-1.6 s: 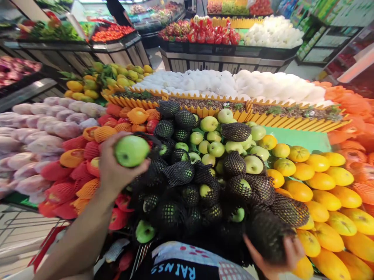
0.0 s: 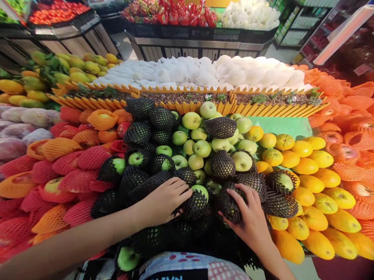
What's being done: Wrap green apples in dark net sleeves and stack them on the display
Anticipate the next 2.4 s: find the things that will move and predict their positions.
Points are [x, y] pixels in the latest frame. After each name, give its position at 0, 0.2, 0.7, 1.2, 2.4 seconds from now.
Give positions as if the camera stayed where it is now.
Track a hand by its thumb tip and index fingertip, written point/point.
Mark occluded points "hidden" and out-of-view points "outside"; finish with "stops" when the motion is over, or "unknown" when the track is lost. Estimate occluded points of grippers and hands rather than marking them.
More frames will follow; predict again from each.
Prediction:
green apple in dark net: [231, 204] [231, 210] [223, 200] [207, 202] [207, 203]
left hand: [181, 207]/[192, 195] [180, 207]/[192, 194] [200, 154]/[200, 151] [231, 180]/[220, 159] [145, 120]/[131, 100]
right hand: [230, 209]/[227, 190] [243, 227]/[225, 204] [215, 207]/[215, 188] [194, 216]/[204, 193] [196, 210]/[205, 190]

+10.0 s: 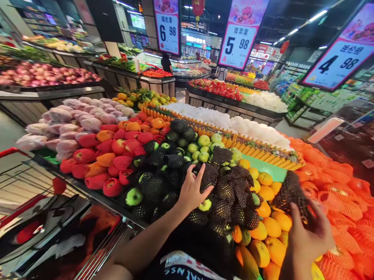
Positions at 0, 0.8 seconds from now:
dark net sleeve: [291, 196] [208, 234]
left hand: [211, 186]/[205, 166] [199, 220]/[203, 221]
right hand: [293, 203]/[310, 198] [220, 244]/[225, 243]

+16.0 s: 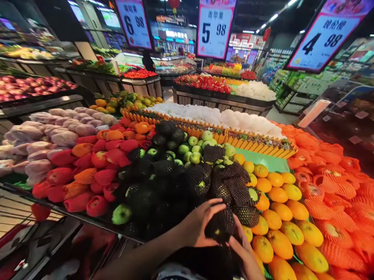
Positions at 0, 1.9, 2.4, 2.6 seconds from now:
left hand: [222, 255]/[226, 208] [156, 140]/[148, 134] [187, 152]/[187, 148] [186, 153]/[186, 149]

